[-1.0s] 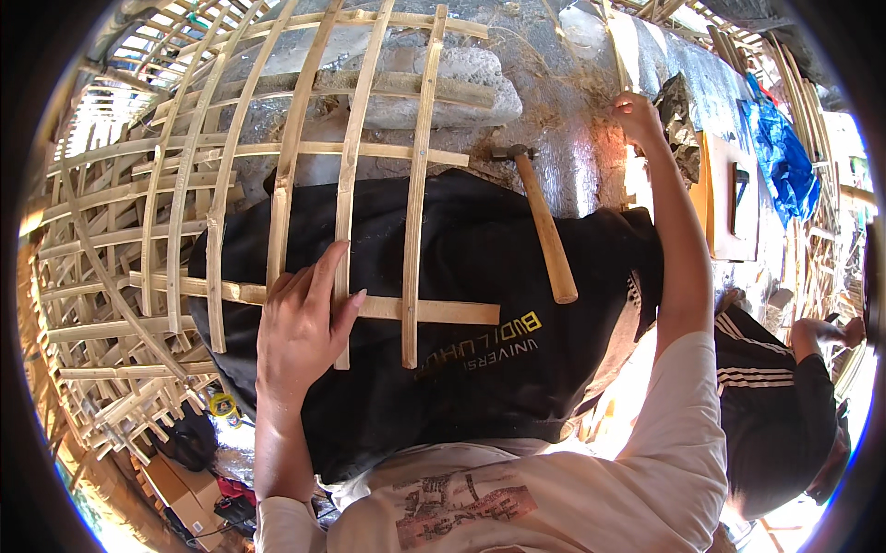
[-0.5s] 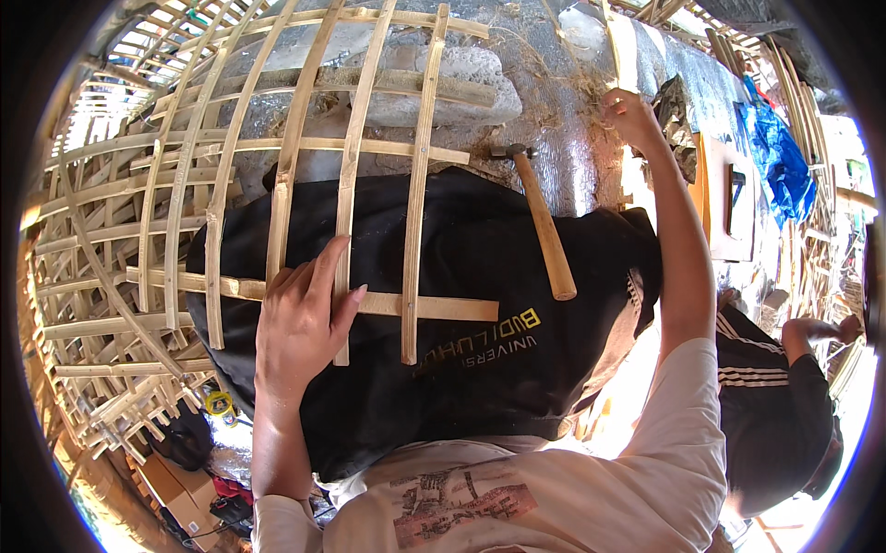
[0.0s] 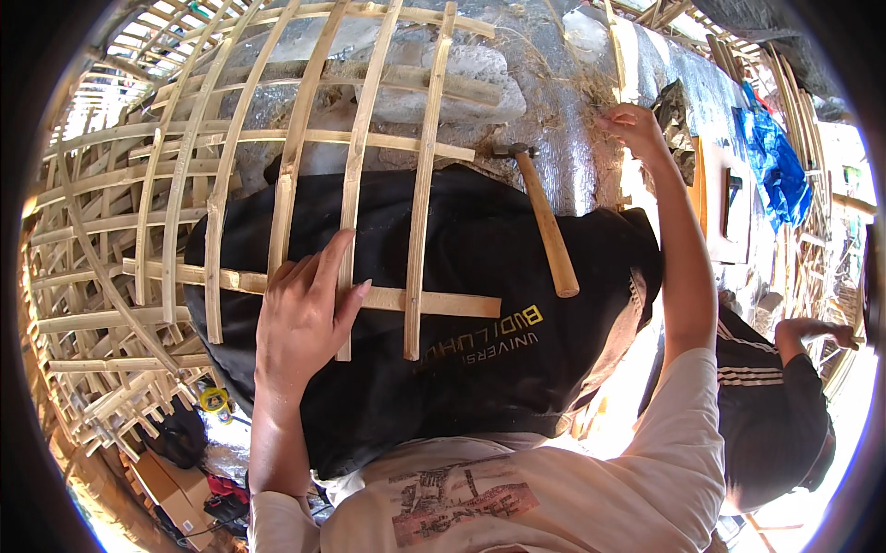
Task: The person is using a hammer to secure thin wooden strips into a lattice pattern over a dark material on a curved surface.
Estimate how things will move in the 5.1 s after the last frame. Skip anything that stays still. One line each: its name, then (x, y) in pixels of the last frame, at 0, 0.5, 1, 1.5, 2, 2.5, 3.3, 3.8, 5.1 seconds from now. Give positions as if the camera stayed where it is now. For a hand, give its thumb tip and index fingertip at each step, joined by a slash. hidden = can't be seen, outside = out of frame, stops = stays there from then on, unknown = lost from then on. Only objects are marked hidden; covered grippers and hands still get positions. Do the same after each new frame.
right hand: (600, 124)/(606, 120) (601, 119)/(603, 120) (576, 148)/(586, 147) (566, 175)/(579, 169) (593, 153)/(593, 144) (605, 102)/(604, 100) (602, 107)/(595, 100) (607, 105)/(612, 99) (613, 107)/(619, 105)

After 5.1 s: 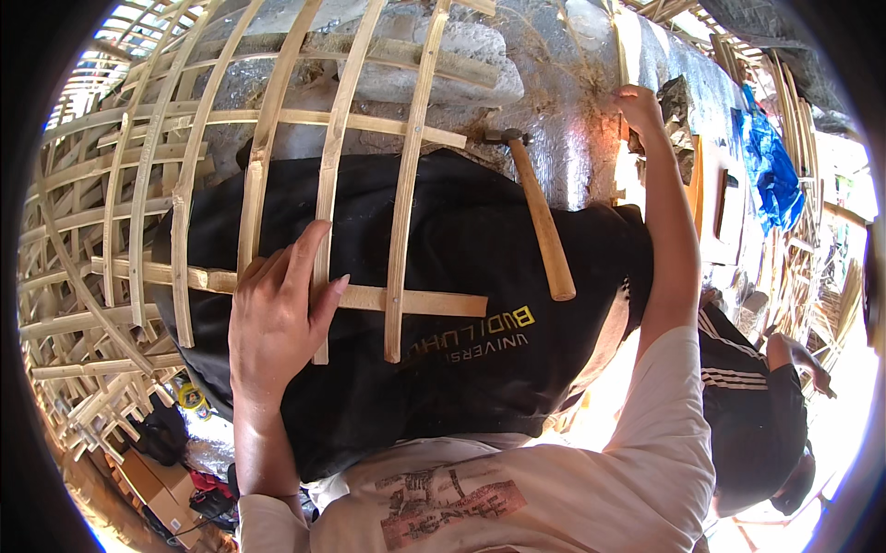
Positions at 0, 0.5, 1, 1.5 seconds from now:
left hand: (335, 281)/(324, 221) (333, 279)/(323, 221) (342, 266)/(329, 215) (346, 254)/(325, 200)
right hand: (608, 97)/(615, 95) (626, 98)/(628, 100) (666, 84)/(666, 82) (705, 102)/(711, 104)

